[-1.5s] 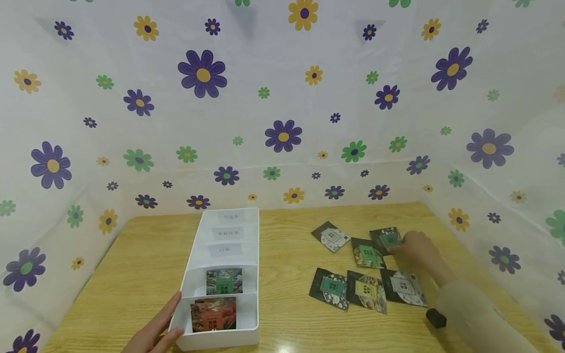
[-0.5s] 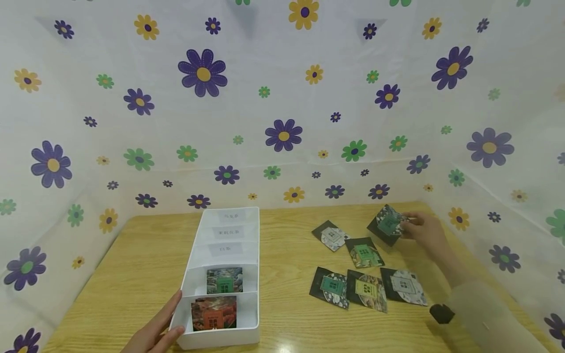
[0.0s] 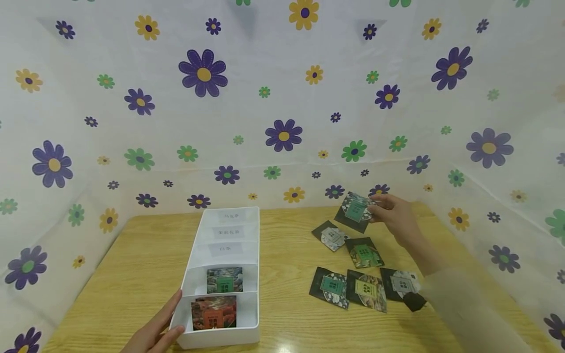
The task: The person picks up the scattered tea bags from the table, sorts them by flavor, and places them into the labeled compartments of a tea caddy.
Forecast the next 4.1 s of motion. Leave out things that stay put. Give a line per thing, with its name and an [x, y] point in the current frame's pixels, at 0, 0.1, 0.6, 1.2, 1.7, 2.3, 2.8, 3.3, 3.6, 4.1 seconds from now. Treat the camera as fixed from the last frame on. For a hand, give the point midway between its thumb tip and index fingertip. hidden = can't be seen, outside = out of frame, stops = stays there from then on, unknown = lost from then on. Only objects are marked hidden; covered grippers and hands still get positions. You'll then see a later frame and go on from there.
teal and black tea bag: [355, 211] [346, 209] [300, 201] [261, 208] [236, 219] [228, 234] stops
right hand: [367, 201] [358, 198] [314, 189] [276, 195] [250, 204] [241, 223] [241, 227] [249, 217] [267, 212] [313, 201]

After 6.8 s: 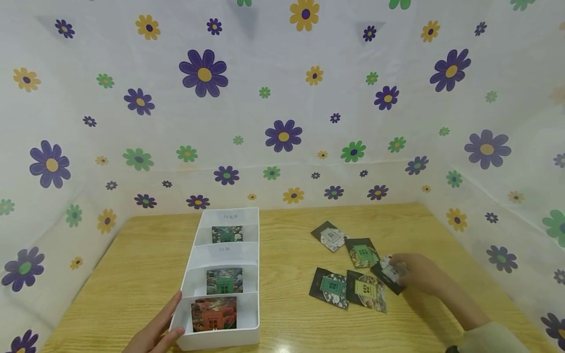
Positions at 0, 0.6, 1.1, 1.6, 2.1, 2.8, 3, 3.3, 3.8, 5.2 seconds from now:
white and black tea bag: [390, 274] [390, 271] [387, 265] [391, 259] [374, 238] [309, 222] [294, 223] [270, 224] [239, 235] [225, 256]
right hand: [392, 269] [394, 278] [394, 263] [402, 246] [382, 224] [323, 208] [307, 208] [284, 209] [254, 218] [239, 247]

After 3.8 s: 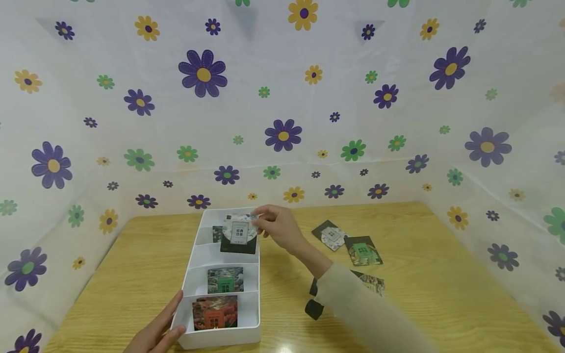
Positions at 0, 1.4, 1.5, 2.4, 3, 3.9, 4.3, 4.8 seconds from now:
white and black tea bag: [239, 234] [226, 256] stops
right hand: [255, 218] [239, 247] [239, 247] [271, 220] [312, 215] [333, 240] [329, 240] [327, 239]

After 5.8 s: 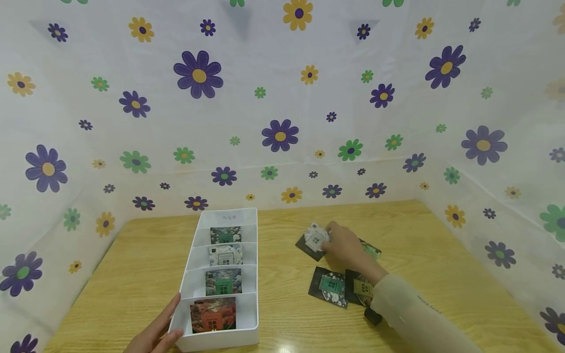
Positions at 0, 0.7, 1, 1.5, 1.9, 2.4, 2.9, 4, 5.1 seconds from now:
white and black tea bag: [314, 241] [312, 232] [303, 228] [276, 221] [253, 224] [230, 240] [225, 254] stops
right hand: [324, 237] [322, 221] [314, 215] [289, 206] [266, 208] [245, 223] [239, 240] [240, 241] [327, 227]

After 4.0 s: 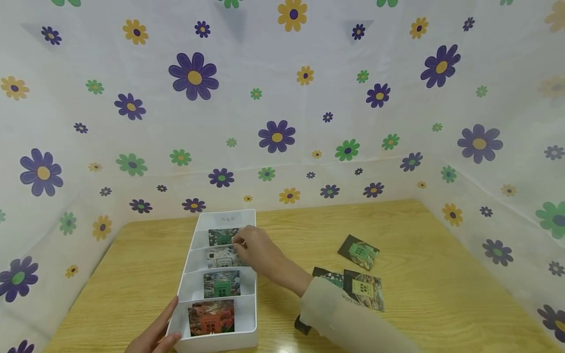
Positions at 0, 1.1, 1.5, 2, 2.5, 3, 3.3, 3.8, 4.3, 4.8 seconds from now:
light green and black tea bag: [359, 252] [359, 252] [359, 252] [359, 251] [355, 249] [354, 249] [353, 249] [352, 250] [352, 246] [348, 234]
right hand: [237, 243] [325, 227] [349, 239] [360, 257] [361, 250] [360, 247] [362, 256] [362, 253] [364, 245] [361, 224]

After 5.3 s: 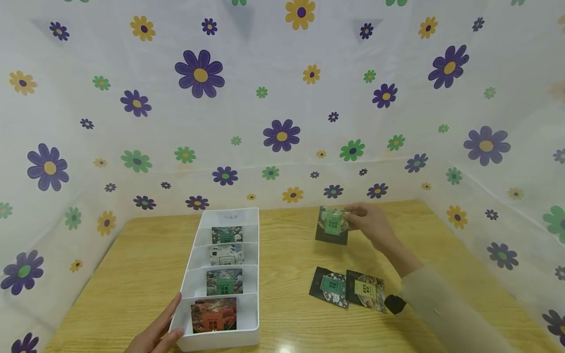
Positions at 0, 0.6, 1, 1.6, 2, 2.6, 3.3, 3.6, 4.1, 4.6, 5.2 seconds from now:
light green and black tea bag: [333, 225] [289, 207] [260, 200] [239, 202] [233, 214] [229, 220] stops
right hand: [344, 211] [303, 193] [276, 186] [255, 190] [247, 203] [245, 212] [262, 205] [282, 206] [312, 214] [343, 236] [364, 269]

